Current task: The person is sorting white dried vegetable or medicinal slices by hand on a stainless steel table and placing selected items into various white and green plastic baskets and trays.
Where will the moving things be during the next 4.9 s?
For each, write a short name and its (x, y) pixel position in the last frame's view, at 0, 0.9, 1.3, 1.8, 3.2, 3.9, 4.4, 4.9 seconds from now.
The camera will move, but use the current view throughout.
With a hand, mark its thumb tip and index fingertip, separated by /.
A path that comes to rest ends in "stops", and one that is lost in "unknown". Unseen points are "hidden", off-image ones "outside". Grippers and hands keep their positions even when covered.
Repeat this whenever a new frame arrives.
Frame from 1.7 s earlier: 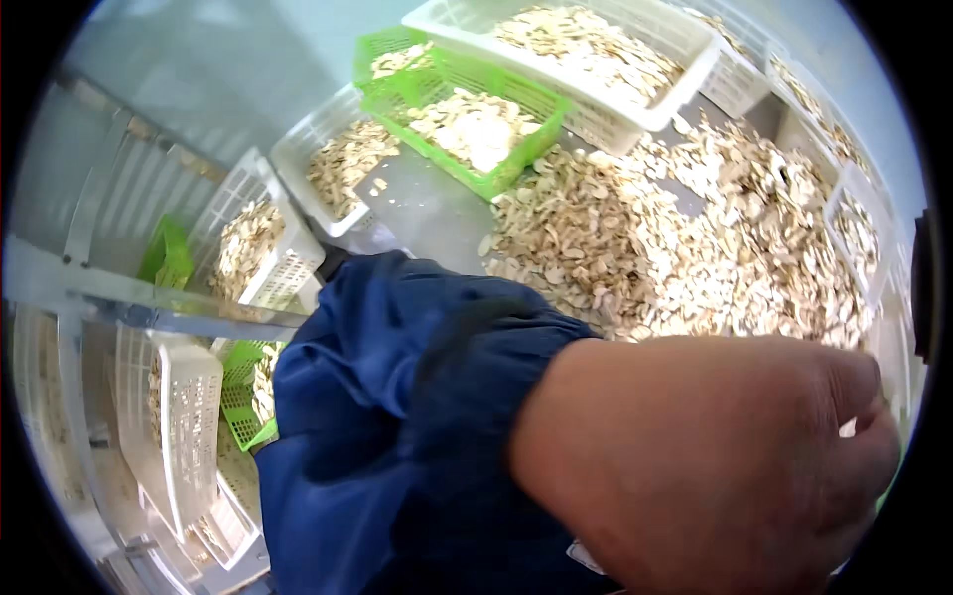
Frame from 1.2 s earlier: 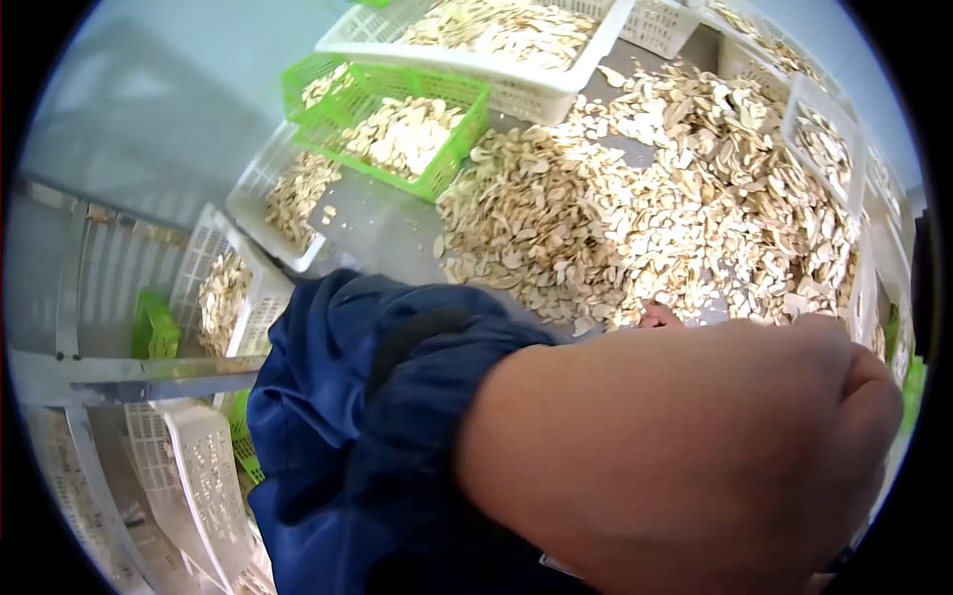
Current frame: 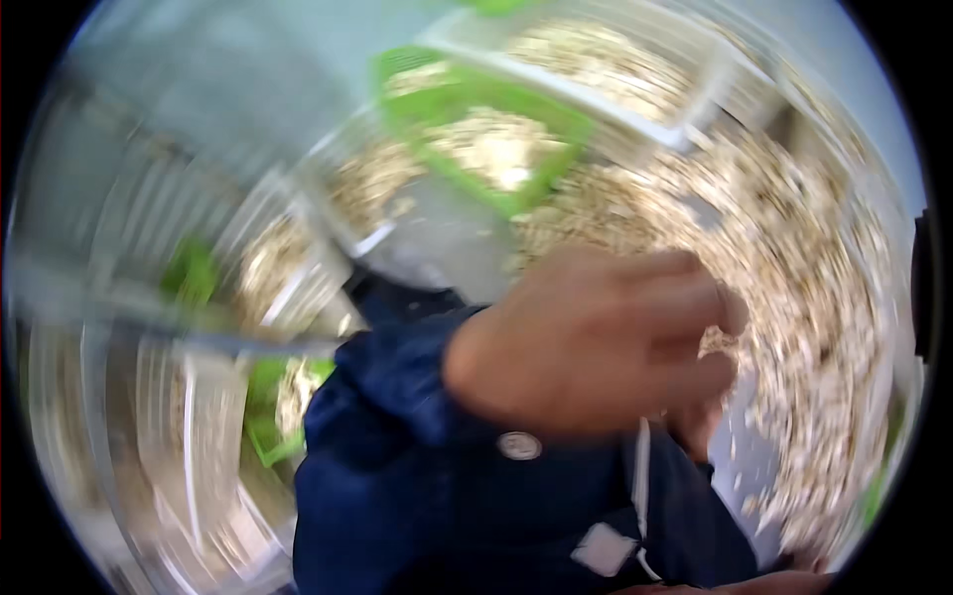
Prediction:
shallow translucent white plastic tray: (822, 94) (822, 94) (822, 94) (822, 94) (818, 86) (814, 82) (808, 81) (813, 99)
left hand: (695, 361)/(727, 363) (593, 263)/(552, 226) (558, 290)/(535, 243) (598, 332)/(623, 285) (537, 277)/(547, 253) (530, 280)/(544, 259) (534, 271)/(544, 250) (556, 283)/(570, 263)
right hand: (685, 380)/(687, 373) (688, 373)/(691, 362) (641, 392)/(645, 370) (622, 352)/(615, 322) (817, 131)/(817, 113) (802, 121)/(803, 97) (818, 150)/(818, 127) (848, 157)/(848, 145)

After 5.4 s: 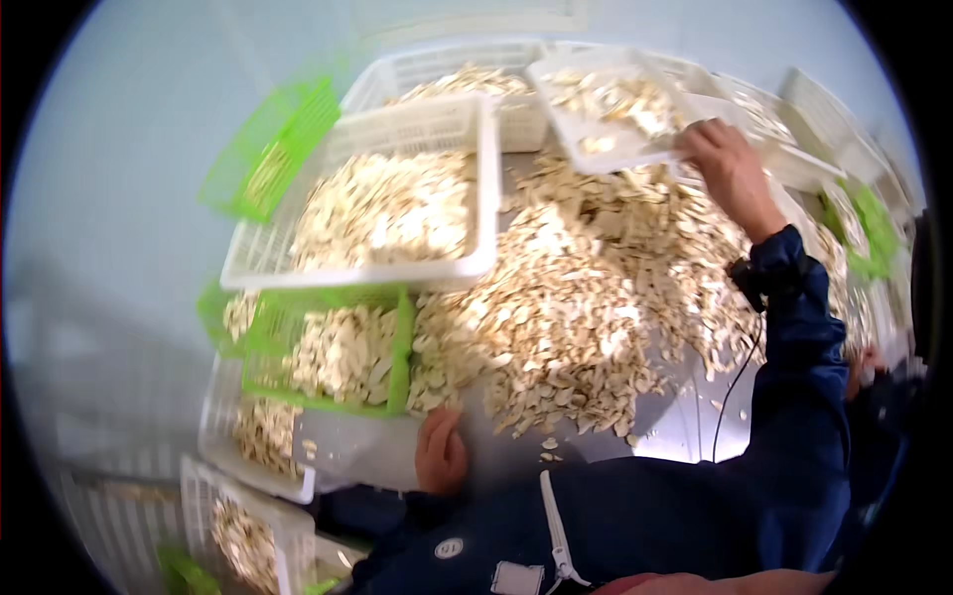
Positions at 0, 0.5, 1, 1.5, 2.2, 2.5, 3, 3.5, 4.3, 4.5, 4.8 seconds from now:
shallow translucent white plastic tray: (610, 107) (658, 297) (646, 349) (623, 352) (606, 348) (301, 332) (160, 388) (179, 282) (271, 241) (476, 267) (489, 180)
left hand: (456, 435)/(459, 418) (533, 370)/(548, 340) (572, 393)/(583, 384) (550, 391)/(559, 379) (561, 384)/(565, 369) (287, 418)/(291, 387) (173, 401)/(173, 402) (183, 314)/(177, 313) (201, 325)/(217, 308) (356, 330)/(365, 303) (407, 206)/(429, 210)
right hand: (696, 157)/(687, 144) (721, 347)/(706, 334) (688, 428)/(681, 391) (737, 245)/(739, 214) (752, 168)/(758, 168) (757, 171)/(758, 168) (787, 200)/(783, 194) (808, 243)/(807, 224) (757, 210)/(770, 198) (752, 178)/(761, 185) (754, 184)/(751, 197)

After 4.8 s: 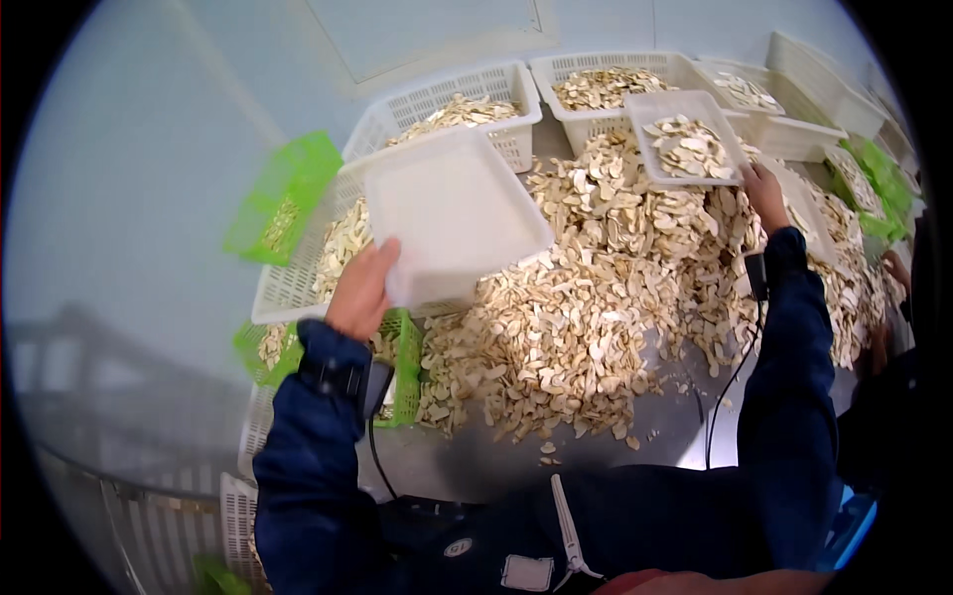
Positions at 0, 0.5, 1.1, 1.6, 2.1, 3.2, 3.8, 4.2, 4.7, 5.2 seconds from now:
shallow translucent white plastic tray: (453, 213) (464, 133) (464, 133) (464, 133) (464, 133) (464, 133) (464, 133) (464, 133) (467, 135) (448, 143)
shallow translucent white plastic tray: (686, 138) (685, 172) (410, 288) (193, 425) (225, 322) (365, 252) (646, 118) (632, 112) (617, 118) (617, 118)
left hand: (391, 243)/(414, 244) (427, 173)/(432, 182) (377, 366)/(399, 347) (212, 458)/(220, 450) (239, 359)/(230, 361) (335, 353)/(344, 333) (499, 395)/(508, 376) (478, 401)/(487, 387) (488, 405)/(498, 391) (491, 413)/(500, 397)
right hand: (743, 165)/(744, 179) (771, 202)/(758, 200) (545, 282)/(526, 255) (593, 309)/(581, 278) (641, 332)/(636, 315) (533, 312)/(531, 258) (690, 136)/(689, 140) (673, 118)/(684, 108) (504, 163)/(478, 142) (477, 174)/(452, 169)

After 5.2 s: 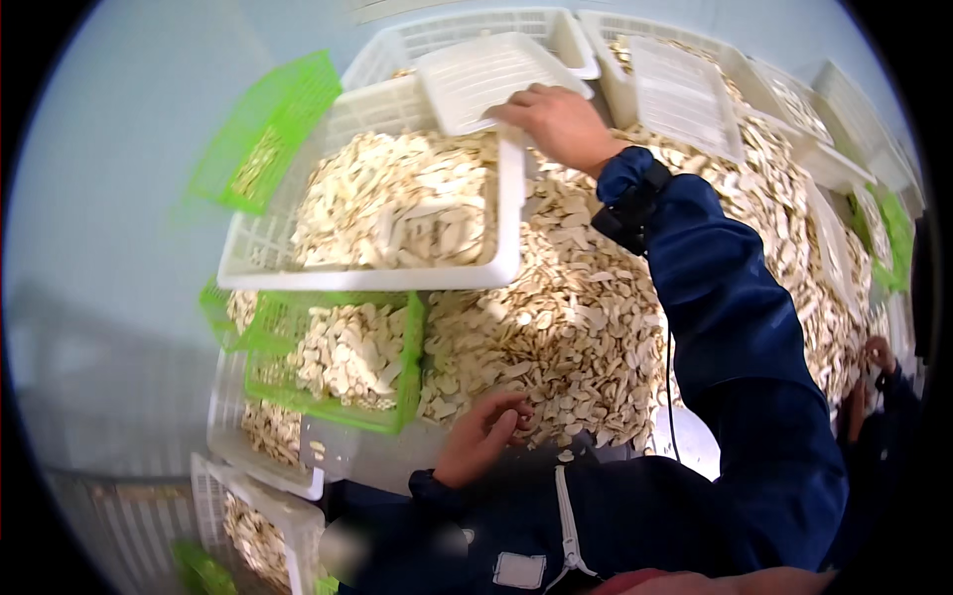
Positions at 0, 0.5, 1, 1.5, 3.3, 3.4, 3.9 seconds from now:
shallow translucent white plastic tray: (494, 79) (474, 81) (488, 106) stops
shallow translucent white plastic tray: (685, 97) (685, 97) hidden hidden (657, 404) (699, 417) (742, 390)
left hand: (508, 413)/(517, 393) (496, 426)/(504, 407) (501, 428)/(509, 412) (559, 425)/(568, 409) (613, 428)/(619, 405) (660, 431)/(661, 420) (591, 419)/(595, 412)
right hand: (522, 124)/(491, 111) (529, 128)/(485, 111) (691, 134)/(682, 99) (735, 152)/(728, 140) (711, 432)/(717, 393) (738, 441)/(750, 411) (740, 408)/(746, 388)

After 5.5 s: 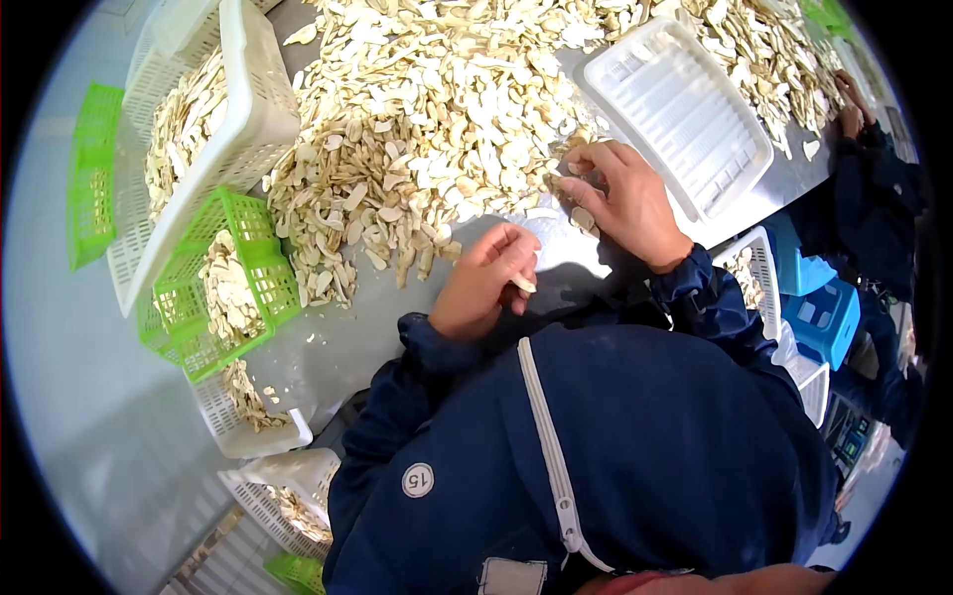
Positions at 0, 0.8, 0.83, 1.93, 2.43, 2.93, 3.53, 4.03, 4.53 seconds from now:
handful of dried white slices: (523, 281) hidden hidden hidden hidden hidden hidden (407, 270) hidden
handful of dried white slices: hidden (613, 220) (617, 210) (543, 202) hidden hidden hidden hidden hidden
left hand: (524, 240)/(538, 246) (530, 224)/(521, 217) (512, 225)/(505, 218) (477, 243)/(464, 242) (448, 246)/(451, 228) (449, 227)/(457, 217) (525, 229)/(519, 208) (399, 236)/(414, 244) (472, 228)/(465, 210)
right hand: (567, 188)/(574, 169) (598, 228)/(603, 212) (600, 224)/(605, 210) (540, 216)/(541, 202) (550, 193)/(546, 182) (517, 208)/(519, 192) (547, 209)/(550, 194) (541, 203)/(543, 184) (555, 195)/(559, 197)

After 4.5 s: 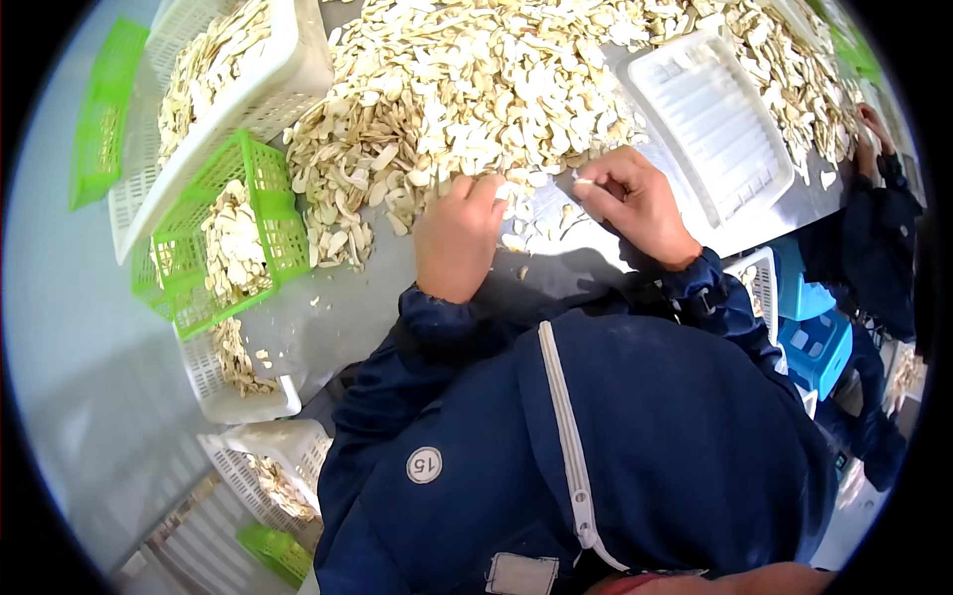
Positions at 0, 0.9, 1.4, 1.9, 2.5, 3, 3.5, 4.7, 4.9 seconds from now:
handful of dried white slices: hidden hidden (509, 202) (494, 211) (474, 222) (422, 261) hidden (462, 238) (448, 234)
handful of dried white slices: hidden hidden hidden hidden (566, 210) hidden hidden (617, 212) (613, 210)
left hand: (500, 204)/(494, 185) (521, 188)/(522, 165) (518, 210)/(509, 194) (510, 216)/(494, 208) (515, 212)/(506, 201) (414, 224)/(431, 216) (477, 211)/(476, 193) (468, 246)/(452, 242) (476, 241)/(473, 237)
right hand: (587, 182)/(590, 184) (569, 178)/(565, 167) (562, 177)/(561, 157) (586, 167)/(581, 186) (538, 215)/(540, 203) (512, 216)/(505, 184) (545, 200)/(553, 218) (603, 211)/(608, 196) (598, 212)/(605, 200)

